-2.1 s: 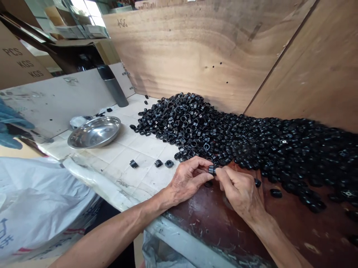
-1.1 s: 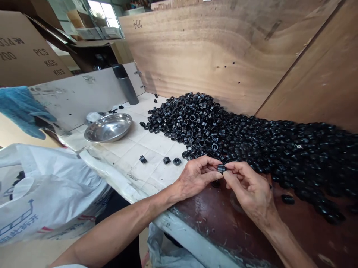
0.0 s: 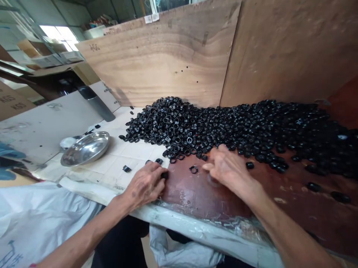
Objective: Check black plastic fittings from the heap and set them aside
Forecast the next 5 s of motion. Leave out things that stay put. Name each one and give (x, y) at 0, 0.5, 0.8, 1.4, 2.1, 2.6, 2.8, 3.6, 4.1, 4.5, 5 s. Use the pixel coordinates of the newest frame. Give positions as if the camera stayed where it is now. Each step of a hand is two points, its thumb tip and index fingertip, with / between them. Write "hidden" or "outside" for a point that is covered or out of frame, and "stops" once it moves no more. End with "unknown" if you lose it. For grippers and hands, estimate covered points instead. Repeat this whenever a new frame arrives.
black plastic fitting: (164, 175) (157, 170) stops
black plastic fitting: (194, 170) (192, 169) (188, 161) (187, 159) (188, 157) (187, 158) (186, 156) (186, 157) (184, 170) (164, 173) (143, 177)
left hand: (164, 178)/(170, 173) (193, 170)/(195, 168) (189, 168)/(193, 156) (191, 165)/(188, 154) (189, 163)/(189, 155) (190, 164)/(190, 155) (190, 162)/(189, 154) (190, 162)/(190, 155) (185, 173)/(190, 167) (152, 174)/(154, 179) (175, 164)/(174, 164)

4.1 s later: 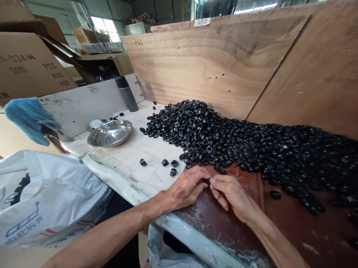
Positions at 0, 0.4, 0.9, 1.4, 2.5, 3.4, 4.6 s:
black plastic fitting: (206, 181) (186, 177) (161, 171) stops
black plastic fitting: hidden hidden (195, 167) (196, 171) (203, 172) (200, 170) hidden
left hand: (205, 184)/(212, 179) (169, 175)/(170, 180) (191, 170)/(191, 170) (197, 174)/(200, 169) (206, 182)/(207, 172) (204, 178)/(204, 169) (174, 166)/(172, 169)
right hand: (210, 176)/(216, 191) (224, 174)/(224, 170) (217, 175)/(215, 175) (214, 174)/(211, 170) (209, 174)/(208, 175) (208, 176)/(211, 186) (214, 178)/(211, 178)

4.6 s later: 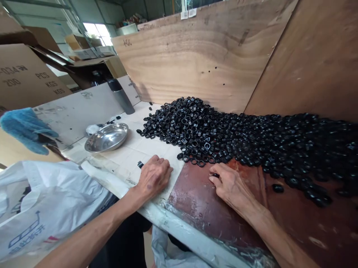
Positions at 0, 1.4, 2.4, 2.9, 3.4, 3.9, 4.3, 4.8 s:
black plastic fitting: hidden (217, 182) (210, 168) (211, 169) (210, 166) (210, 168) (206, 171) (198, 178)
left hand: (173, 166)/(171, 169) (215, 184)/(218, 176) (212, 174)/(210, 167) (213, 175)/(211, 168) (211, 171)/(209, 165) (211, 175)/(211, 168) (208, 177)/(210, 172) (200, 185)/(197, 177)
right hand: (214, 175)/(211, 176) (224, 176)/(220, 175) (215, 167)/(214, 160) (218, 166)/(221, 182) (214, 169)/(219, 179) (213, 169)/(212, 171) (209, 170)/(209, 176) (206, 180)/(202, 180)

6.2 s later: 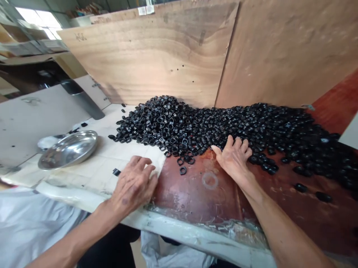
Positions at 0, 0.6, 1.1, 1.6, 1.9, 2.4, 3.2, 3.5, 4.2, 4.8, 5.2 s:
black plastic fitting: (164, 175) (140, 181) stops
black plastic fitting: hidden (180, 170) (182, 165) (183, 161) (185, 161) (184, 161) (183, 162) (182, 162) (182, 161) (180, 159) (182, 163)
left hand: (158, 174)/(158, 175) (184, 171)/(184, 166) (186, 169)/(186, 162) (185, 165)/(185, 157) (187, 166)/(186, 158) (185, 165)/(186, 158) (186, 166)/(186, 159) (186, 165)/(186, 160) (186, 165)/(185, 159) (184, 163)/(183, 156) (183, 167)/(186, 160)
right hand: (215, 146)/(230, 137) (206, 151)/(207, 150) (198, 166)/(196, 167) (190, 162)/(190, 156) (186, 163)/(186, 160) (187, 163)/(185, 159) (186, 161)/(188, 163) (188, 163)/(184, 162) (188, 161)/(186, 161) (189, 159)/(193, 172) (187, 162)/(189, 166)

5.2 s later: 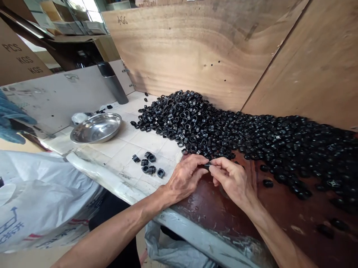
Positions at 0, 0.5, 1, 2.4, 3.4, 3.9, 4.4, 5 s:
black plastic fitting: (206, 165) (163, 163) stops
black plastic fitting: hidden hidden (205, 169) (209, 163) (209, 162) (209, 162) (207, 163) (206, 159)
left hand: (206, 170)/(210, 163) (192, 173)/(192, 172) (202, 171)/(205, 171) (210, 169)/(209, 158) (211, 167)/(208, 159) (211, 167)/(208, 159) (211, 167)/(208, 161) (211, 164)/(206, 157)
right hand: (210, 165)/(210, 169) (221, 180)/(216, 179) (212, 174)/(215, 171) (209, 169)/(213, 167) (214, 164)/(212, 163) (214, 162)/(213, 161) (212, 166)/(209, 165) (213, 164)/(216, 179)

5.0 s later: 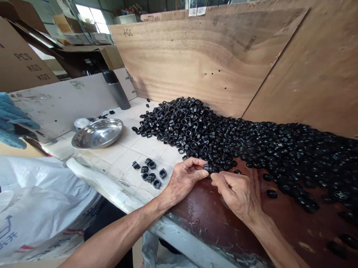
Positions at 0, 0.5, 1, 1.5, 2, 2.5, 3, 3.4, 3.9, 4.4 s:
black plastic fitting: (208, 168) (210, 171) (186, 180) (166, 184) stops
black plastic fitting: hidden hidden (210, 176) (210, 177) (213, 171) (215, 167) (214, 169) (215, 170) (216, 173) (212, 167)
left hand: (212, 173)/(208, 166) (213, 175)/(209, 168) (187, 182)/(191, 181) (210, 181)/(210, 179) (216, 173)/(212, 170) (215, 172)/(214, 164) (218, 174)/(215, 166) (219, 175)/(216, 168) (220, 177)/(217, 170) (216, 173)/(213, 165)
right hand: (215, 173)/(218, 188) (212, 174)/(211, 174) (225, 172)/(233, 184) (235, 190)/(233, 190) (217, 176)/(214, 169) (219, 172)/(216, 166) (216, 172)/(216, 174) (215, 171)/(218, 179) (219, 169)/(220, 182) (219, 169)/(219, 177)

